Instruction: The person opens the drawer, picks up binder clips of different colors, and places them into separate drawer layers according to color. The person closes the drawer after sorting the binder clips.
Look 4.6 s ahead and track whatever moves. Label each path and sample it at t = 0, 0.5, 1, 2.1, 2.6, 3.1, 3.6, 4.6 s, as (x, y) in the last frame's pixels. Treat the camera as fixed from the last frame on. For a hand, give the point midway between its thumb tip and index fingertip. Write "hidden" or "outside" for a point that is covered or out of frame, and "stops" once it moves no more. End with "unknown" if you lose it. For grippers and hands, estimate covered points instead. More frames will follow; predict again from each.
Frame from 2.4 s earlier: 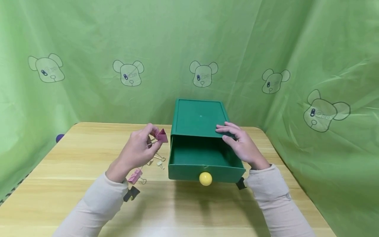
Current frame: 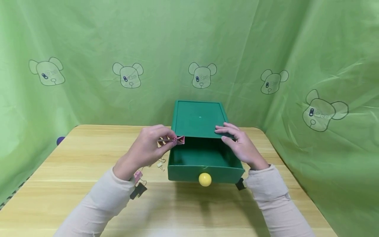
pink binder clip: (181, 140) (182, 140) (183, 141) (190, 147) (193, 143) (194, 148) (196, 153) (190, 160)
left hand: (186, 142) (188, 143) (190, 144) (191, 142) (192, 143) (196, 145) (194, 147) (199, 146)

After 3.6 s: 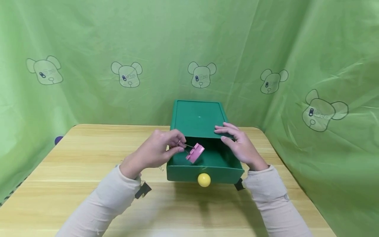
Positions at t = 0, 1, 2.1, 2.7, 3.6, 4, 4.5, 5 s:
pink binder clip: (195, 153) (190, 160) (188, 158) (187, 164) stops
left hand: (194, 147) (198, 146) (198, 142) (196, 148) (180, 140) (173, 142) (167, 147) (162, 153)

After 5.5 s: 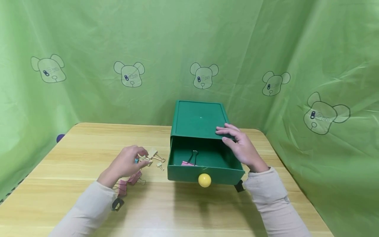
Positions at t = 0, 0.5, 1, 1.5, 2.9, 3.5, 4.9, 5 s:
pink binder clip: (135, 178) (135, 178) (135, 178) (135, 179) (141, 177) (146, 172) (149, 163) (149, 161)
left hand: (159, 159) (154, 168) (152, 169) (152, 172) (154, 171) (158, 169) (160, 157) (160, 156)

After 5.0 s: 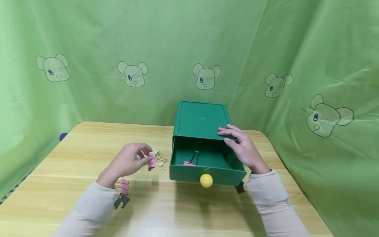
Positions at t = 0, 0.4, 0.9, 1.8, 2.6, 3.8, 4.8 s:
pink binder clip: (152, 161) (152, 158) (151, 155) (154, 150) (163, 145) (180, 143) (190, 148)
left hand: (162, 156) (163, 153) (162, 148) (164, 141) (171, 139) (185, 140) (198, 144)

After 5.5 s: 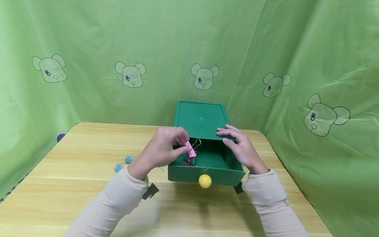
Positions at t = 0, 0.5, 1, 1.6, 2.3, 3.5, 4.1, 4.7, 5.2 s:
pink binder clip: (191, 150) (191, 151) (189, 156) (200, 157) stops
left hand: (199, 146) (200, 146) (201, 147) (199, 146) (190, 143) (163, 147) (152, 156) (141, 166) (136, 178)

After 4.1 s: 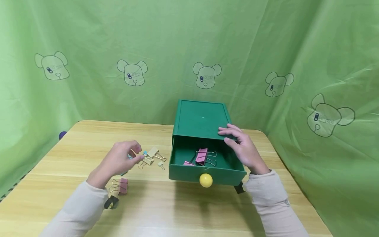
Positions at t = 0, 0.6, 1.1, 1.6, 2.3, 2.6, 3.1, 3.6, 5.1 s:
pink binder clip: (123, 186) (123, 186) (123, 186) (123, 186) (123, 186) (123, 186) (124, 185) (124, 181) (130, 176)
left hand: (153, 154) (142, 165) (137, 177) (134, 187) (133, 186) (132, 186) (133, 184) (135, 182) (141, 176)

